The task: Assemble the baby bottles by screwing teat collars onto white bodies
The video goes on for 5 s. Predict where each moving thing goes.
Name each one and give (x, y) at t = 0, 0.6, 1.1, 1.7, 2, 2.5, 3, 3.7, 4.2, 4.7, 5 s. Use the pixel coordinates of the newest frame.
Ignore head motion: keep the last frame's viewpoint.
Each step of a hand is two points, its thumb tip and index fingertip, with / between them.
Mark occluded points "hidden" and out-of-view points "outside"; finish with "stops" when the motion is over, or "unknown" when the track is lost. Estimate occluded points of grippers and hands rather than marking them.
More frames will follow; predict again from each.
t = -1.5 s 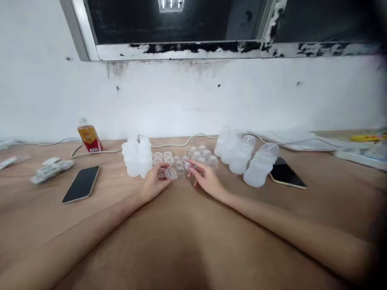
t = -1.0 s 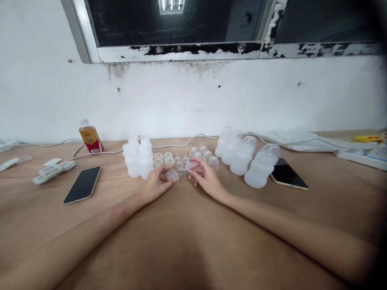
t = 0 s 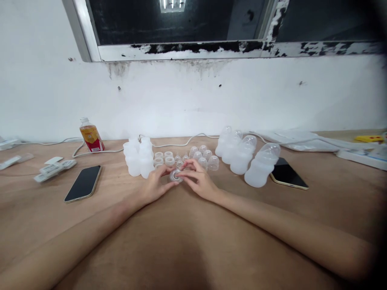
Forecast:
translucent screw collar: (176, 176) (178, 178) (180, 179) (179, 181) (179, 180) (179, 180) (179, 180) (179, 181) (180, 182) (179, 179) (185, 171)
clear silicone teat: (177, 175) (178, 174) (180, 175) (180, 176) (179, 177) (179, 177) (179, 177) (179, 178) (180, 178) (179, 175) (183, 168)
left hand: (177, 183)/(175, 172) (176, 178)/(177, 175) (177, 179)/(177, 178) (178, 178)/(178, 179) (177, 183)/(179, 178) (176, 183)/(179, 179) (176, 184)/(178, 181) (176, 183)/(178, 181) (178, 181)/(178, 180) (179, 177)/(179, 172) (147, 158)/(153, 147)
right hand: (184, 176)/(176, 175) (181, 175)/(177, 172) (183, 177)/(181, 176) (182, 178)/(181, 178) (183, 183)/(180, 178) (183, 185)/(178, 178) (183, 185)/(178, 178) (184, 183)/(177, 179) (182, 181)/(180, 181) (183, 180)/(176, 176) (186, 173)/(179, 165)

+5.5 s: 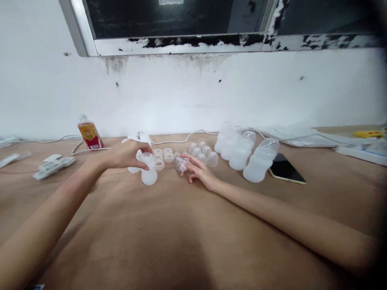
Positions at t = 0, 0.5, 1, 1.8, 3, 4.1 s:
translucent screw collar: (183, 166) (186, 163) (187, 157) (184, 164) (184, 167) (184, 168)
clear silicone teat: (181, 162) (185, 159) (189, 154) (187, 162) (188, 166) hidden
white baby bottle body: (148, 168) (172, 169) (164, 166) (172, 169) (173, 171) (173, 173)
left hand: (149, 166)/(151, 155) (178, 174)/(177, 162) (170, 165)/(168, 158) (177, 180)/(174, 154) (176, 180)/(175, 161) (176, 181)/(177, 163)
right hand: (185, 164)/(180, 157) (187, 163)/(184, 156) (191, 157)/(192, 156) (187, 169)/(188, 160) (185, 168)/(179, 159) (180, 174)/(177, 167)

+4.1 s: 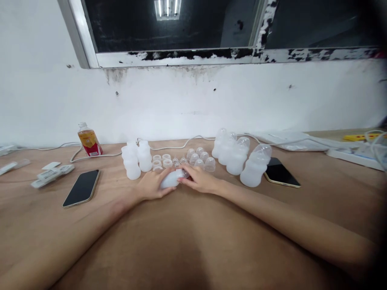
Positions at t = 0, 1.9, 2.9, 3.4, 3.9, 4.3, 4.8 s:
translucent screw collar: (183, 174) (181, 169) (172, 160) (176, 162) (177, 164) (176, 163) (179, 166)
clear silicone teat: hidden (187, 167) (175, 155) (180, 161) (181, 162) (180, 160) (183, 164)
white baby bottle body: (172, 179) (171, 174) (164, 167) (167, 170) stops
clear dome cap: (210, 164) hidden (192, 160) (185, 163) stops
left hand: (175, 187)/(176, 169) (176, 181)/(170, 165) (170, 174)/(165, 162) (172, 177)/(167, 163) (173, 178)/(167, 164) (173, 177)/(167, 164) (172, 180)/(168, 166)

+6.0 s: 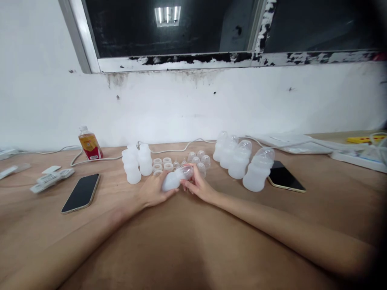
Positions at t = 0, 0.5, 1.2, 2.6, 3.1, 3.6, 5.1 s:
translucent screw collar: (181, 174) (180, 172) (220, 150) (217, 147) stops
clear silicone teat: (186, 172) (185, 166) hidden (219, 141) stops
white baby bottle body: (171, 180) (173, 187) (218, 165) (215, 158) stops
clear dome cap: (187, 172) (185, 167) (222, 140) (218, 142) stops
translucent screw collar: (158, 173) (158, 173) (158, 173) (158, 173) (158, 173) (158, 173) (169, 181)
left hand: (177, 189)/(173, 174) (182, 195)/(182, 175) (188, 219)/(191, 193) (185, 215)/(183, 183) unknown
right hand: (181, 180)/(183, 169) (180, 182)/(179, 165) (221, 156)/(221, 148) (178, 203)/(174, 183) (178, 202)/(176, 182) (181, 193)/(175, 184) (184, 181)/(180, 175)

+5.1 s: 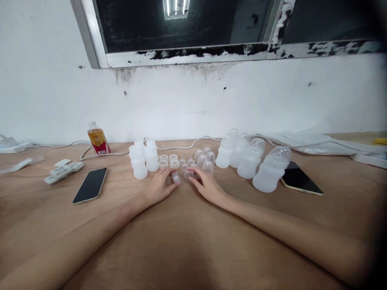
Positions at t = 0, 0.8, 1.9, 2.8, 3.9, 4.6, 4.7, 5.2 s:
translucent screw collar: (175, 178) (174, 178) (179, 177) (184, 180) stops
clear silicone teat: (188, 174) (191, 174) (180, 176) (184, 176) stops
left hand: (178, 183)/(177, 172) (175, 184)/(174, 174) (180, 184)/(179, 171) (181, 179)/(183, 176) stops
right hand: (191, 178)/(186, 172) (192, 174)/(190, 167) (185, 182)/(180, 170) (186, 178)/(182, 176) (187, 178)/(181, 176) (186, 184)/(180, 175) stops

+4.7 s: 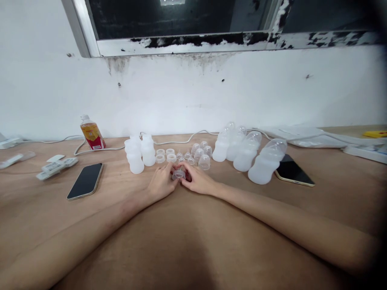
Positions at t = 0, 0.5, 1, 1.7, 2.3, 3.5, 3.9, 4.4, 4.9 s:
translucent screw collar: (179, 173) (180, 173) (179, 173) (180, 173) (180, 174) (186, 162) (187, 160) stops
clear silicone teat: (179, 170) (180, 170) (179, 170) (180, 170) (180, 170) (184, 158) (187, 155) (190, 156) (192, 157)
white baby bottle body: (135, 158) (135, 158) (135, 158) (135, 158) (135, 158) (152, 168) (174, 165) stops
left hand: (177, 178)/(179, 170) (178, 177)/(180, 171) (178, 177)/(179, 171) (176, 176)/(180, 170) (176, 174)/(177, 171) (157, 164)/(160, 149) (179, 171)/(176, 161) (178, 171)/(174, 159) (176, 172)/(172, 157)
right hand: (183, 179)/(176, 169) (183, 178)/(176, 169) (183, 179)/(177, 170) (184, 177)/(177, 169) (183, 173)/(177, 170) (187, 161)/(185, 153) (187, 160)/(185, 158) (192, 157)/(192, 157) (192, 157)/(193, 158)

